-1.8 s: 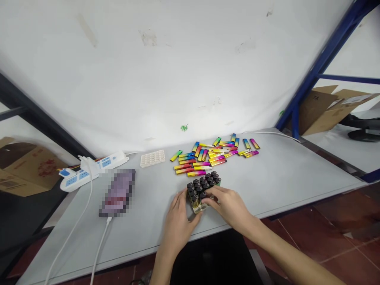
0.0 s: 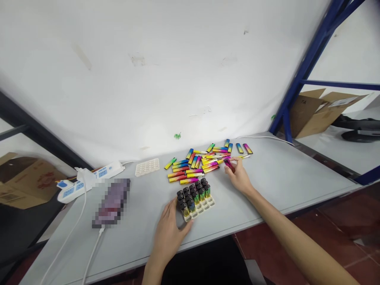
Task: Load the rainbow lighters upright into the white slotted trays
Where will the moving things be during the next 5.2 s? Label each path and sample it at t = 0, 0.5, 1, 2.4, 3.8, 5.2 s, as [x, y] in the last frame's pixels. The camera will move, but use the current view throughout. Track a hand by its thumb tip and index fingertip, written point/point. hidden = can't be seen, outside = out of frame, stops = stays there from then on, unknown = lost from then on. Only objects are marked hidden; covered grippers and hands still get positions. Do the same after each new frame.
magenta rainbow lighter: [229, 165] [231, 164] [232, 166] hidden [197, 203] [197, 203]
right hand: [226, 165]/[228, 161] [227, 163]/[225, 166] [233, 159]/[231, 170] unknown

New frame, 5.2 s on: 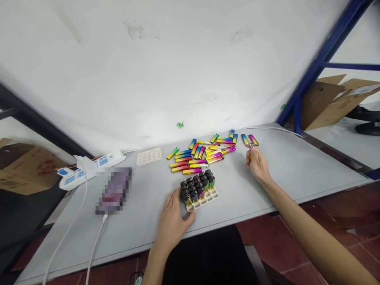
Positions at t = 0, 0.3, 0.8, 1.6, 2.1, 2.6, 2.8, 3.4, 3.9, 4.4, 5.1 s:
yellow rainbow lighter: [251, 154] [251, 150] [253, 155] [249, 157] [216, 188] [209, 190] stops
magenta rainbow lighter: [254, 140] [254, 140] [254, 140] [254, 140] [254, 140] [254, 140] [254, 140] [254, 147] [246, 150] [232, 160] [230, 140]
right hand: [250, 148]/[246, 149] [248, 149]/[247, 153] [253, 149]/[253, 162] [250, 150]/[244, 157] [216, 189]/[215, 184] [207, 192]/[208, 187] [210, 190]/[215, 194] [253, 149]/[258, 146] [247, 153]/[246, 147] [233, 154]/[226, 160] unknown

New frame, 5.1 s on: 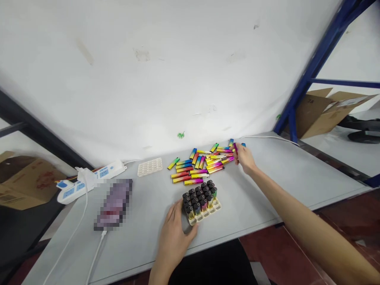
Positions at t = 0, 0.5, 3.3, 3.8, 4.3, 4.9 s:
magenta rainbow lighter: [230, 149] [228, 137] hidden [229, 135] [227, 152] [223, 186]

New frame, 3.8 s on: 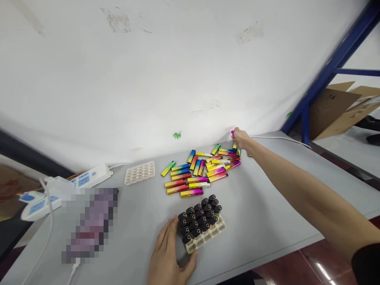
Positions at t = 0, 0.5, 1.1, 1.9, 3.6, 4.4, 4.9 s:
magenta rainbow lighter: [233, 135] [232, 157] [230, 205] [220, 218] stops
pink rainbow lighter: [234, 164] [234, 164] [234, 164] [234, 164] [240, 171] stops

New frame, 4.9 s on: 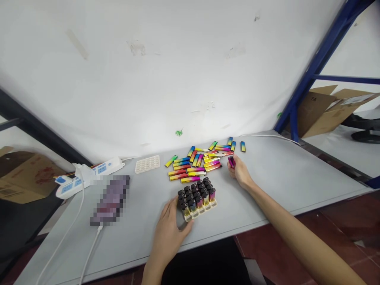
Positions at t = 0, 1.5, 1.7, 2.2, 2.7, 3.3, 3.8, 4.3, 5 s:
pink rainbow lighter: [232, 162] [187, 216] stops
blue rainbow lighter: [243, 146] [243, 146] [243, 146] [243, 149] [244, 152] [246, 154] [240, 156] [245, 161] [245, 162]
right hand: [234, 155]/[230, 167] [193, 217]/[206, 223] [226, 165]/[227, 175] [226, 148]/[229, 142] [245, 154]/[247, 151] [245, 157]/[247, 152] [236, 156]/[237, 153] [246, 151]/[243, 166] [245, 153]/[245, 165]

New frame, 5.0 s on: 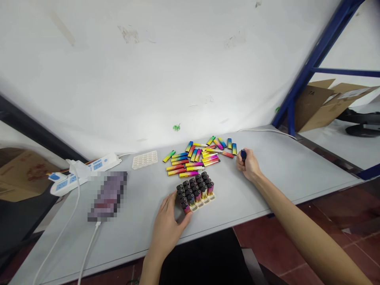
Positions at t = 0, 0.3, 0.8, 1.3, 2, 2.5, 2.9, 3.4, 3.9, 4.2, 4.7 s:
blue rainbow lighter: [243, 156] [241, 156] [213, 191] [195, 208] [194, 204] stops
blue rainbow lighter: [235, 149] [235, 149] [235, 149] [235, 149] [235, 149] [235, 149] [234, 149] [239, 150] [234, 152] [234, 150] [229, 159]
right hand: [243, 147]/[243, 159] [244, 146]/[237, 156] [215, 192]/[213, 187] [197, 213]/[193, 207] [197, 208]/[199, 204] [209, 196]/[217, 207] [234, 150]/[232, 147] [238, 152]/[239, 147] [228, 151]/[234, 147] [233, 148]/[230, 151] [231, 151]/[225, 156]

